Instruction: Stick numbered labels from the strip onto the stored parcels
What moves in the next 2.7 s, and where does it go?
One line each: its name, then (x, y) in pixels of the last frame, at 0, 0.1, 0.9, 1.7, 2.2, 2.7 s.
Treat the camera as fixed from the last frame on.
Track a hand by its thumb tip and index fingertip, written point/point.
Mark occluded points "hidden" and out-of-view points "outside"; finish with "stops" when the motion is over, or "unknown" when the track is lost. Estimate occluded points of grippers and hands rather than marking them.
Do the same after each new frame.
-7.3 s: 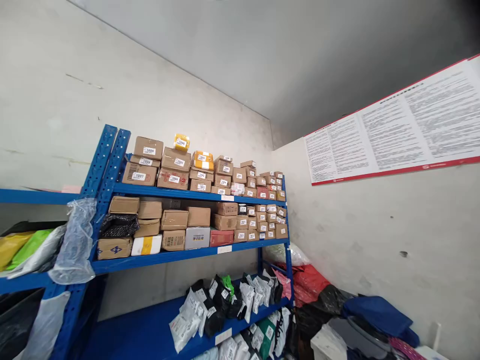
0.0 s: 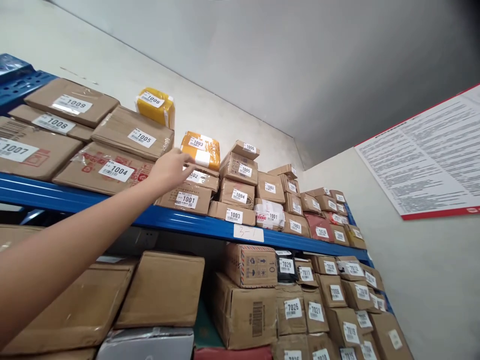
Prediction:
white label numbered 1001: (187, 200) (187, 200) (185, 199) hidden hidden outside
left hand: (194, 163)/(192, 162) (185, 176)/(184, 173) (177, 207)/(177, 194) unknown

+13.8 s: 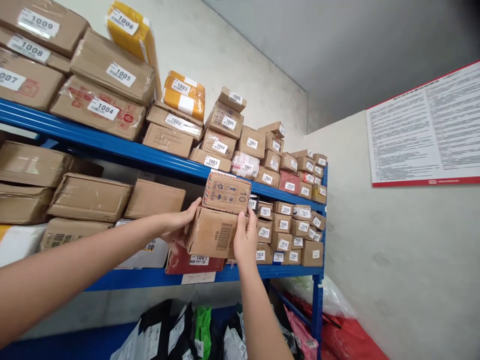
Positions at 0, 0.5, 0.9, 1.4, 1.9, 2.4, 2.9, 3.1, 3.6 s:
stack of two cardboard boxes, one with striped edges: (219, 215) (215, 212) (212, 213) (205, 212) stops
left hand: (205, 201)/(205, 226) (210, 212)/(200, 195) (202, 243)/(207, 225) (181, 170)/(175, 151) (167, 116)/(168, 116) (177, 119)/(180, 122) (177, 119)/(177, 120) (176, 116)/(177, 119) (175, 115)/(179, 120)
right hand: (243, 212)/(244, 204) (230, 210)/(232, 206) (224, 216)/(227, 213) (217, 224)/(229, 216) (204, 202)/(211, 191) (201, 206)/(204, 197) (206, 210)/(209, 203) (206, 210)/(208, 205) (198, 204)/(200, 197)

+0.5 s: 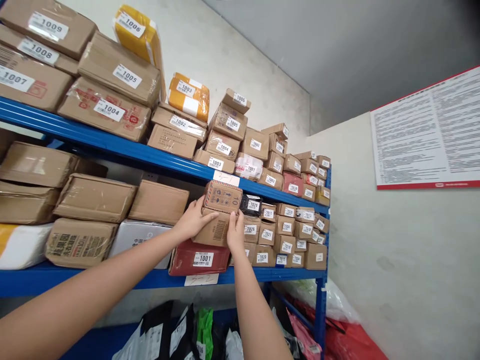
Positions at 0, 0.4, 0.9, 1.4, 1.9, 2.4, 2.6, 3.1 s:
left hand: (214, 213)/(204, 196) (205, 244)/(210, 226) (186, 170)/(181, 151) (172, 116)/(174, 116) (183, 119)/(185, 122) (183, 119)/(183, 121) (181, 117)/(182, 119) (181, 115)/(184, 120)
right hand: (234, 211)/(236, 207) (227, 217)/(231, 215) (221, 225)/(233, 217) (209, 203)/(215, 192) (206, 207)/(209, 198) (210, 211)/(213, 204) (210, 211)/(212, 206) (203, 204)/(205, 198)

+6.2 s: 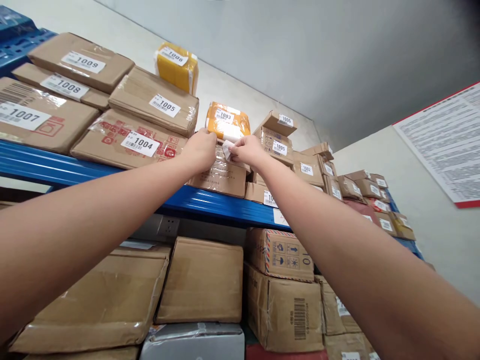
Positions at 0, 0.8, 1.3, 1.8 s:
white label numbered 1002: (227, 149) (287, 209) (374, 296) (296, 317)
left hand: (209, 147)/(213, 144) (220, 151)/(219, 145) (264, 183)/(267, 174) (283, 336)/(292, 330)

